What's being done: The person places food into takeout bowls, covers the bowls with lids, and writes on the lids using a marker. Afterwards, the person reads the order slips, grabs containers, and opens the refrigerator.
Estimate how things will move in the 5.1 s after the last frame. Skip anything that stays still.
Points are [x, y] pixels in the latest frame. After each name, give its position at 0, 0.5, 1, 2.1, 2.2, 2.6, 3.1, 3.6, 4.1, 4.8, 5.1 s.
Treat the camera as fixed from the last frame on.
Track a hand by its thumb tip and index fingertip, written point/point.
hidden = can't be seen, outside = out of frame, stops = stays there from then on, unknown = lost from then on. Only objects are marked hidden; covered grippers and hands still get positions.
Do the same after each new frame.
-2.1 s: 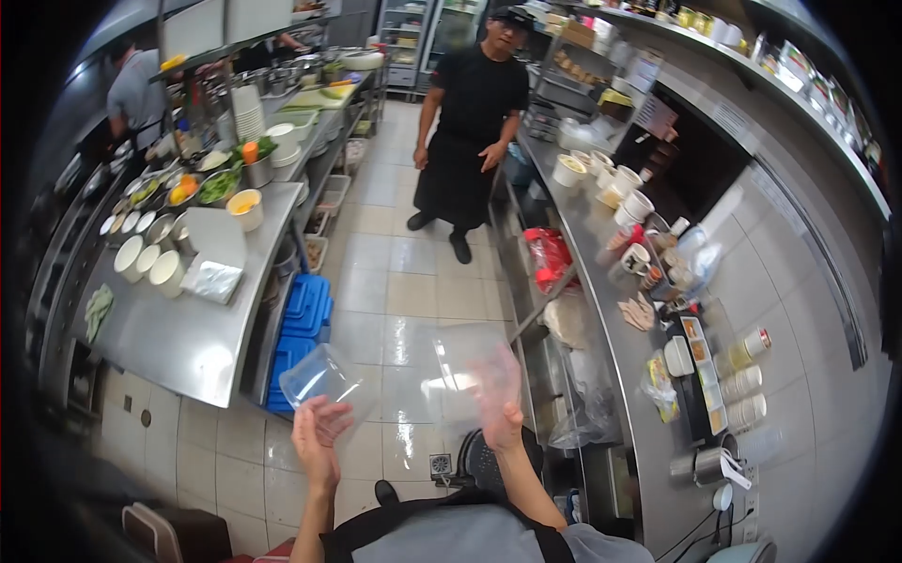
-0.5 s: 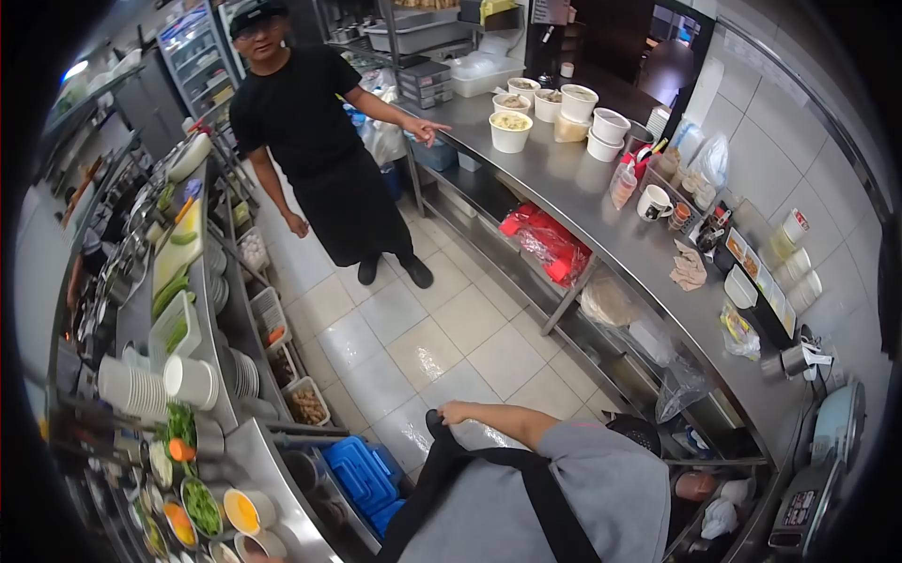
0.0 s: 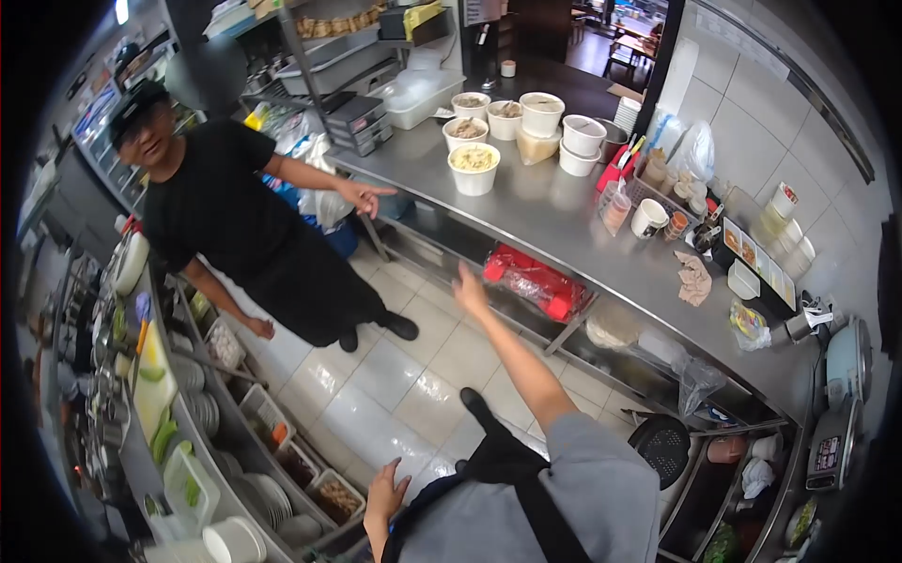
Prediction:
left hand: [409, 483]/[395, 465] [383, 434]/[373, 434] [373, 462]/[366, 466] [290, 372]/[287, 374] [283, 350]/[280, 352] [268, 292]/[264, 294] [230, 180]/[226, 183] [227, 232]/[227, 237] [199, 227]/[200, 231] [186, 208]/[188, 211] [167, 201]/[168, 203]
right hand: [454, 290]/[460, 268] [421, 220]/[416, 197] [321, 421]/[307, 424] [432, 308]/[438, 307] [398, 293]/[408, 293] [294, 252]/[302, 252] [277, 200]/[285, 200] [204, 181]/[205, 185] [244, 186]/[247, 186] [192, 170]/[193, 173] [179, 186]/[180, 189]

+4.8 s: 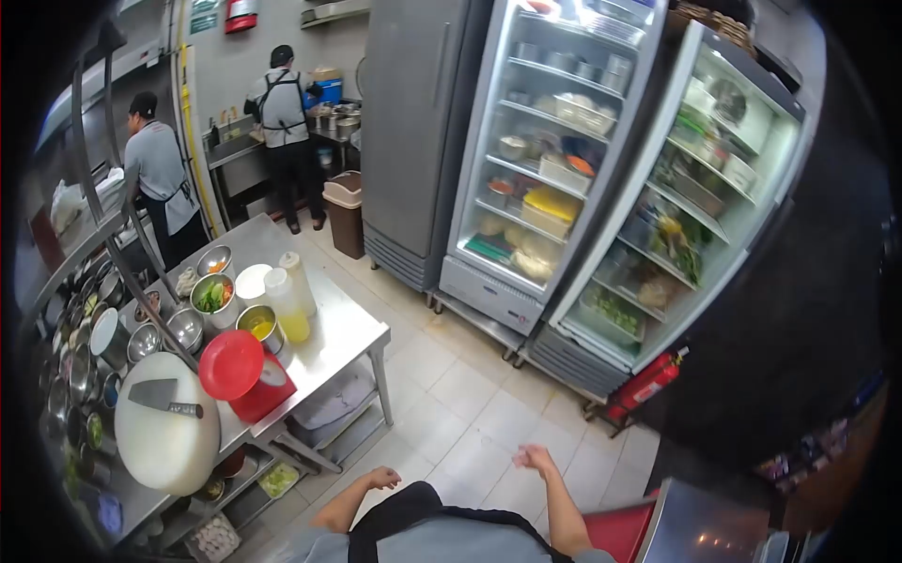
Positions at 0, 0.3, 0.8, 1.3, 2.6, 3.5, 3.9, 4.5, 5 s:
glass refrigerator door with silver frame: [545, 152] [545, 152] [545, 152] [545, 152] [532, 145] [558, 126] [565, 116] [526, 135] [559, 118]
left hand: [399, 481]/[399, 481] [432, 380]/[431, 382] [488, 180]/[491, 186] [480, 81]/[477, 79] [483, 80]/[487, 76] [406, 200]/[404, 205] [370, 202]/[365, 207] [414, 205]/[409, 209] [501, 226]/[496, 229]
right hand: [523, 451]/[517, 450] [495, 383]/[492, 384] [592, 319]/[598, 316] [494, 120]/[496, 103] [463, 99]/[466, 98] [446, 110]/[453, 117] [451, 112]/[457, 118] [438, 114]/[444, 106] [487, 256]/[503, 260]

